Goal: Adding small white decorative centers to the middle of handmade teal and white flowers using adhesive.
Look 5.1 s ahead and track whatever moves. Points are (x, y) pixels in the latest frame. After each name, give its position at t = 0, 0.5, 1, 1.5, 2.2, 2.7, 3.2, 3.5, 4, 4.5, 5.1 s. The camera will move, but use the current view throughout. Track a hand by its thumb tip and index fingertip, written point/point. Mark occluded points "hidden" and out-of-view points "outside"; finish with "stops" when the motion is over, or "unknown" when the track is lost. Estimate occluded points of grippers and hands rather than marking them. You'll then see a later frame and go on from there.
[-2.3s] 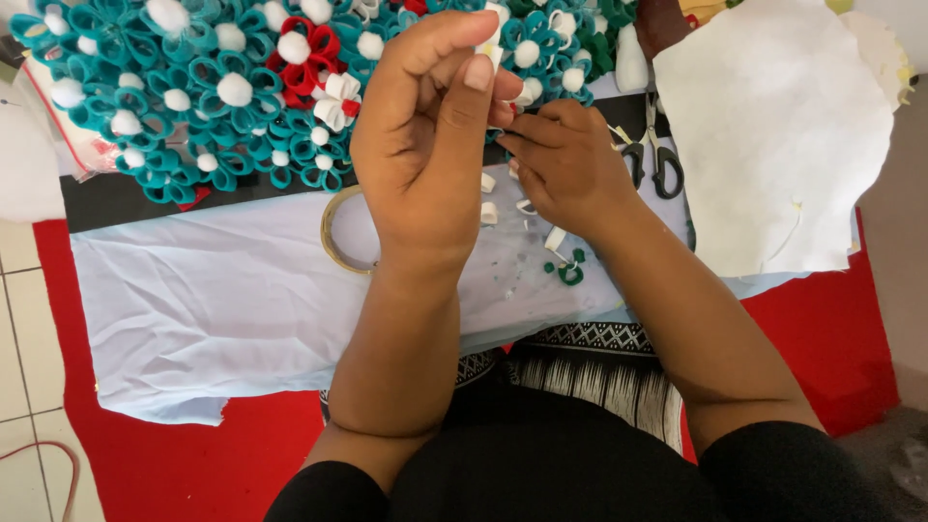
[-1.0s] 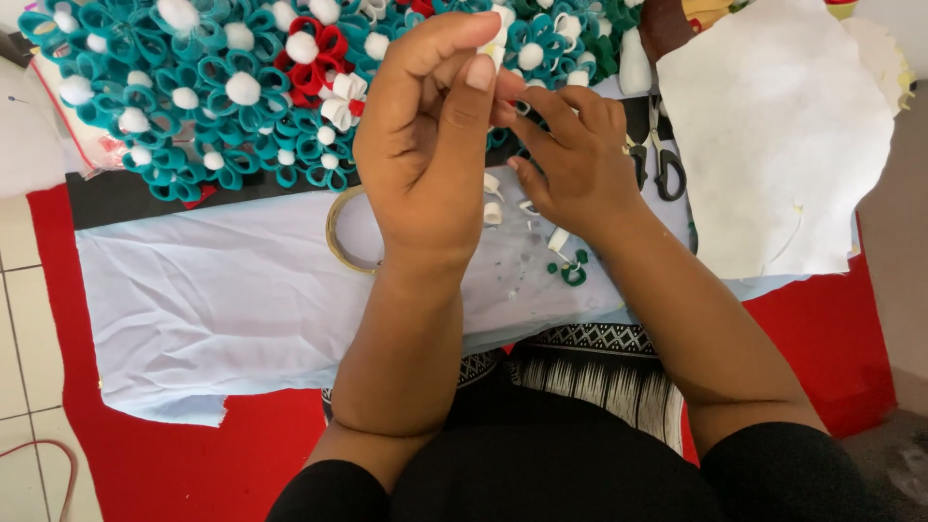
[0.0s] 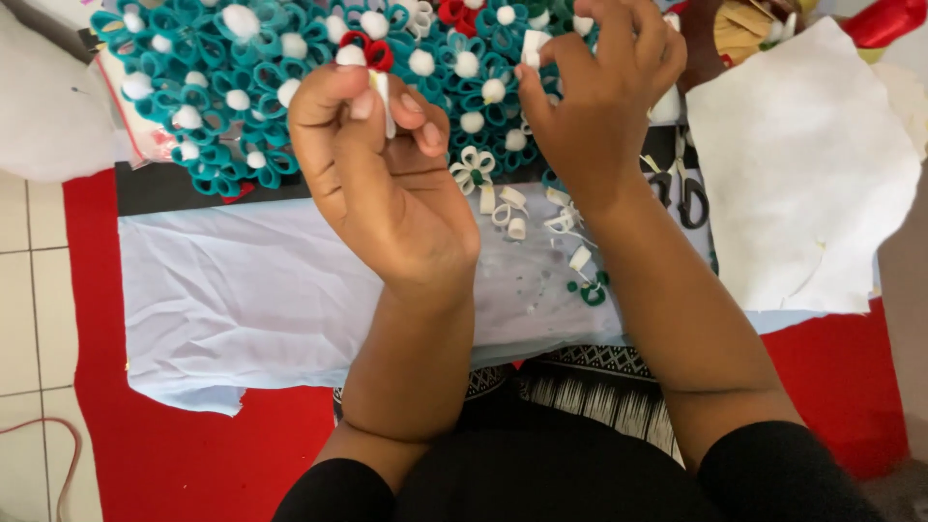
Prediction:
folded white felt petal: (383, 101) (375, 104) (376, 105) (353, 109) (349, 110) (343, 111) (342, 111) (347, 108) (351, 108) (357, 104) (367, 104)
white flower with green center: (536, 51) (512, 38) (511, 50) stops
left hand: (363, 103)/(363, 82) (357, 104)/(356, 91) (357, 102)/(355, 87) (335, 109)/(330, 98) (329, 111)/(324, 100) (321, 108)/(319, 103) (327, 109)/(317, 101) (330, 108)/(321, 99) (329, 105)/(323, 93) (338, 103)/(333, 91) (348, 101)/(345, 92)
right hand: (523, 42)/(550, 62) (516, 41)/(516, 55) (571, 55)/(576, 40) (576, 79)/(587, 59) (546, 117)/(541, 121) (541, 119)/(541, 127) (544, 128)/(540, 132) (549, 116)/(545, 122) (549, 119)/(546, 122) (587, 77)/(583, 63) (582, 98)/(555, 109)

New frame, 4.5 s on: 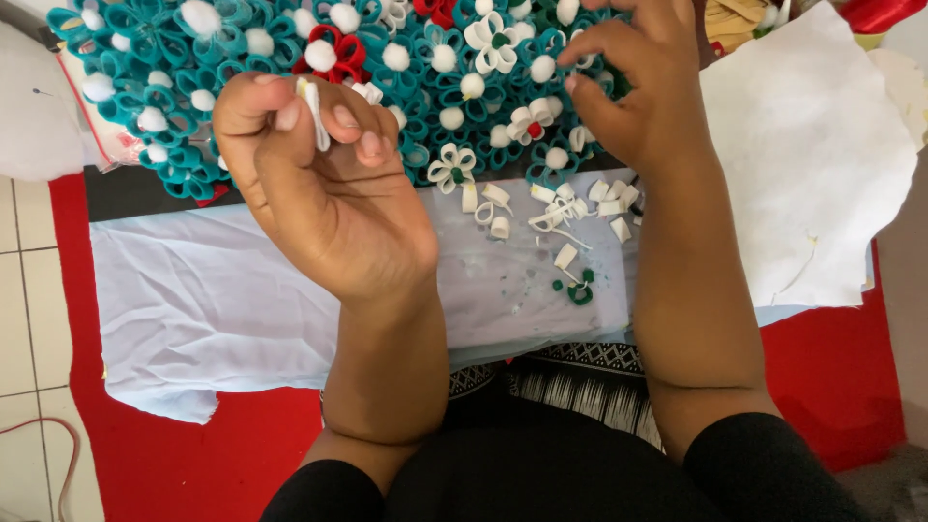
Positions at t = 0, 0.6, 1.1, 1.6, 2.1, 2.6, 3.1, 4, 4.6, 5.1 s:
folded white felt petal: (315, 113) (325, 114) (326, 112) (329, 113) (330, 112) (329, 112) (340, 113) (341, 114) (355, 111) (365, 108)
left hand: (295, 112)/(287, 101) (305, 111)/(299, 102) (308, 110)/(301, 99) (310, 109)/(304, 100) (311, 110)/(303, 100) (307, 109)/(305, 98) (321, 109)/(316, 100) (323, 111)/(317, 101) (335, 102)/(331, 93) (346, 102)/(343, 93)
right hand: (570, 73)/(566, 57) (568, 93)/(540, 104) (553, 96)/(538, 101) (536, 115)/(543, 113) (536, 106)/(538, 107) (592, 108)/(583, 115) (591, 159)/(579, 190) (597, 159)/(575, 184) (544, 185)/(607, 200) (532, 179)/(600, 195)

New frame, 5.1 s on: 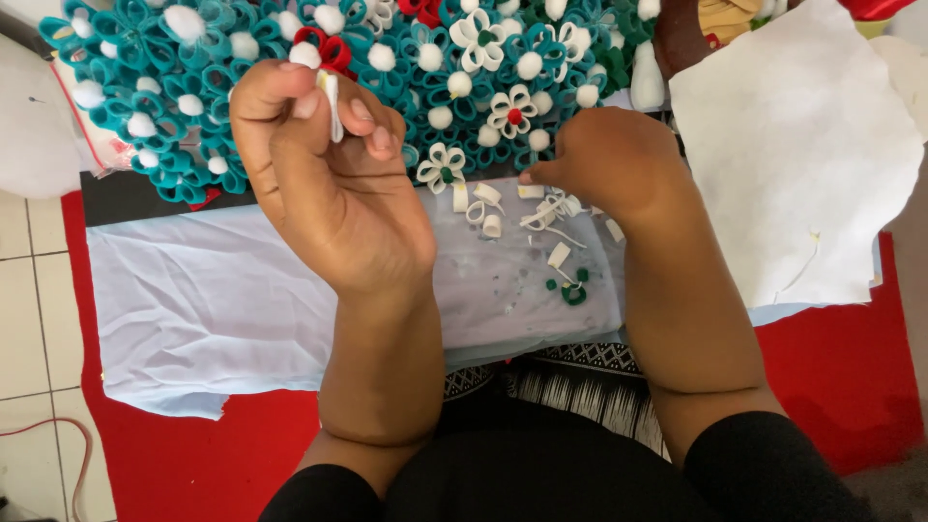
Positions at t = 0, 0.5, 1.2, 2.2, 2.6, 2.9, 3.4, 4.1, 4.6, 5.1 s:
white glue bottle: (647, 77) (647, 77) (647, 77) (656, 76) (792, 39) (665, 57) (582, 123) (692, 79) (707, 88) (704, 86)
folded white felt petal: (332, 106) (352, 107) (563, 110) (569, 129) (567, 127) (555, 106) (537, 103) (515, 95) hidden hidden
dark green flower with white pompom: hidden hidden hidden hidden hidden outside (555, 81) (533, 68) (617, 109) (604, 121)
left hand: (313, 100)/(307, 91) (332, 98)/(331, 86) (554, 124)/(561, 79) (560, 137)/(561, 82) (545, 131)/(557, 80) (532, 115)/(544, 76) (523, 107)/(508, 70) (503, 91)/(487, 72) (605, 175)/(645, 151) (612, 166)/(655, 158)
right hand: (524, 175)/(591, 190) (555, 181)/(573, 195) (724, 61)/(718, 69) (667, 103)/(671, 121) (806, 40)/(803, 49) (674, 77)/(664, 80) (598, 141)/(583, 128) (678, 121)/(678, 62) (643, 102)/(654, 98) (634, 93)/(669, 91)

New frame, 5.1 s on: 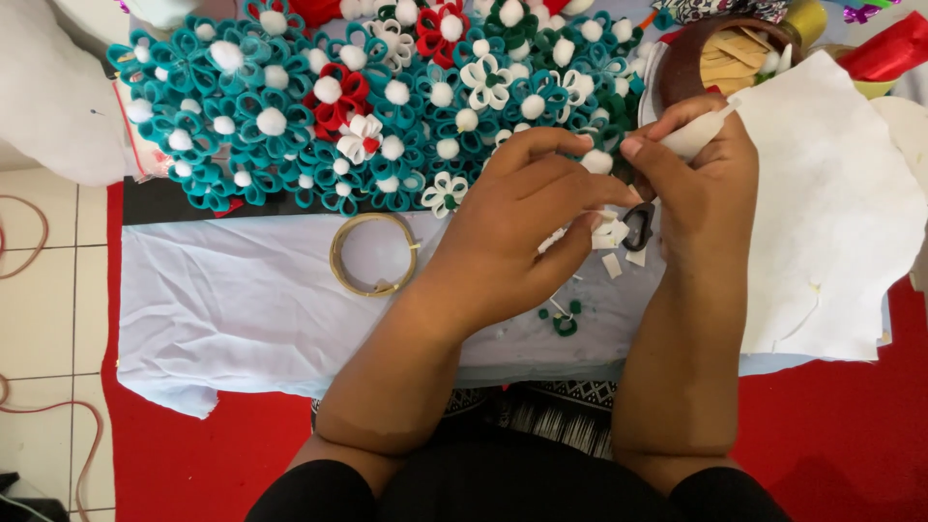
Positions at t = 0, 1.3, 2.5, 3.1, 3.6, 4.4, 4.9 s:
white glue bottle: (693, 135) outside outside (539, 7) (410, 78) (414, 57) outside
dark green flower with white pompom: (599, 161) (527, 28) (537, 33) (537, 32) (425, 65) (429, 49) (434, 50)
left hand: (592, 203)/(631, 200) (588, 236)/(642, 211) (586, 232)/(641, 210) (591, 236)/(648, 214) (603, 234)/(646, 218) (603, 235)/(645, 216) (597, 222)/(635, 207)
right hand: (629, 138)/(661, 138) (555, 3)/outside (563, 6)/(566, 11) (535, 37)/(555, 31) (440, 73)/(433, 73) (447, 56)/(439, 53) outside

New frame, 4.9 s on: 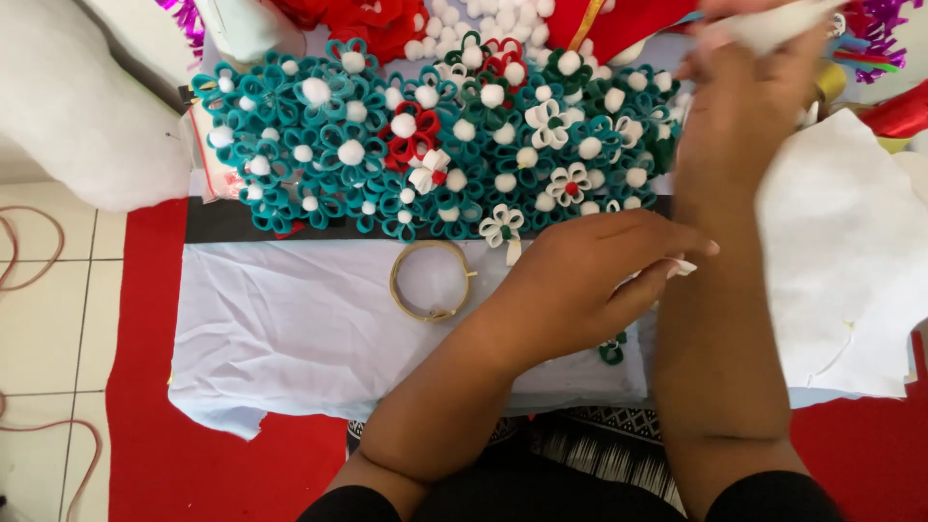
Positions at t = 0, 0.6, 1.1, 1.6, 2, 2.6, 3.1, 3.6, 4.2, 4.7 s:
white glue bottle: (776, 26) (795, 169) (758, 174) (720, 184) (713, 187) (723, 182) (763, 155) (649, 279) (624, 311) (629, 299)
folded white felt petal: (682, 267) (656, 205) (658, 199) (667, 214) (663, 215) (659, 214) (675, 213) (602, 277) (551, 323) (559, 320)
left hand: (669, 262)/(706, 250) (649, 208)/(645, 167) (641, 197)/(638, 157) (657, 208)/(657, 183) (658, 204)/(656, 184) (653, 204)/(653, 186) (655, 213)/(659, 184) (547, 307)/(565, 299) (543, 324)/(559, 288) (549, 323)/(565, 286)
right hand: (705, 41)/outside (779, 181)/(786, 168) (803, 174)/(764, 180) (758, 172)/(725, 186) (745, 174)/(718, 190) (759, 168)/(726, 197) (792, 163)/(764, 167) (645, 292)/(665, 278) (620, 319)/(641, 321) (636, 306)/(644, 295)

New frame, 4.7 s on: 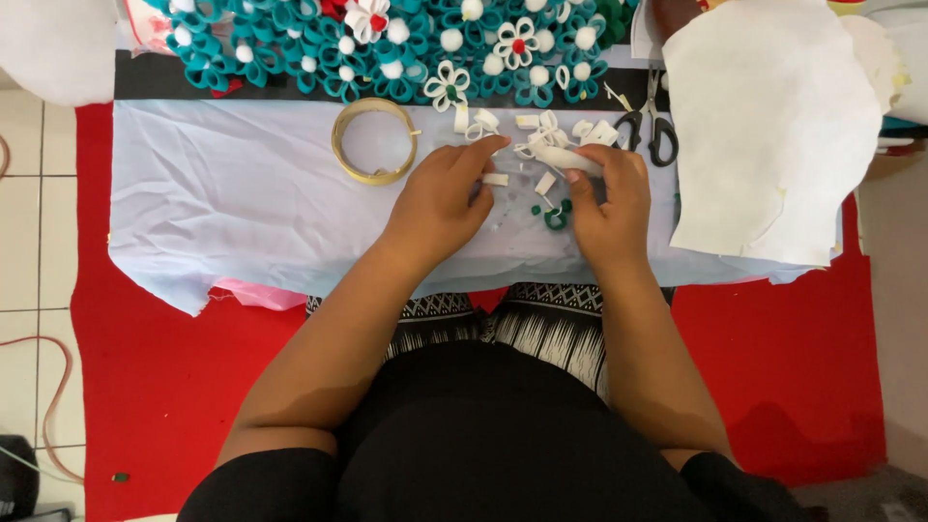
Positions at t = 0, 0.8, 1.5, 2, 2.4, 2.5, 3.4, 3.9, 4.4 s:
white glue bottle: (566, 160) (549, 173) (543, 179) (579, 156) (647, 143) (649, 145) (603, 153) (598, 158) (595, 154)
white felt petal loop: (481, 135) (481, 135) (481, 135) (481, 135) (481, 135) (481, 135) (495, 161) (505, 168) (504, 170)
left hand: (487, 185)/(502, 143) (485, 183)/(499, 143) (482, 180)/(498, 143) (483, 180)/(497, 143) (467, 155)/(485, 127) (460, 153)/(477, 125) (494, 164)/(507, 150) (492, 171)/(510, 153) (494, 177)/(502, 135)
right hand: (572, 167)/(580, 155) (562, 171)/(561, 164) (558, 174)/(555, 173) (585, 170)/(593, 160) (639, 164)/(663, 163) (640, 162)/(663, 161) (596, 169)/(619, 169) (592, 166)/(613, 165) (589, 163)/(610, 159)

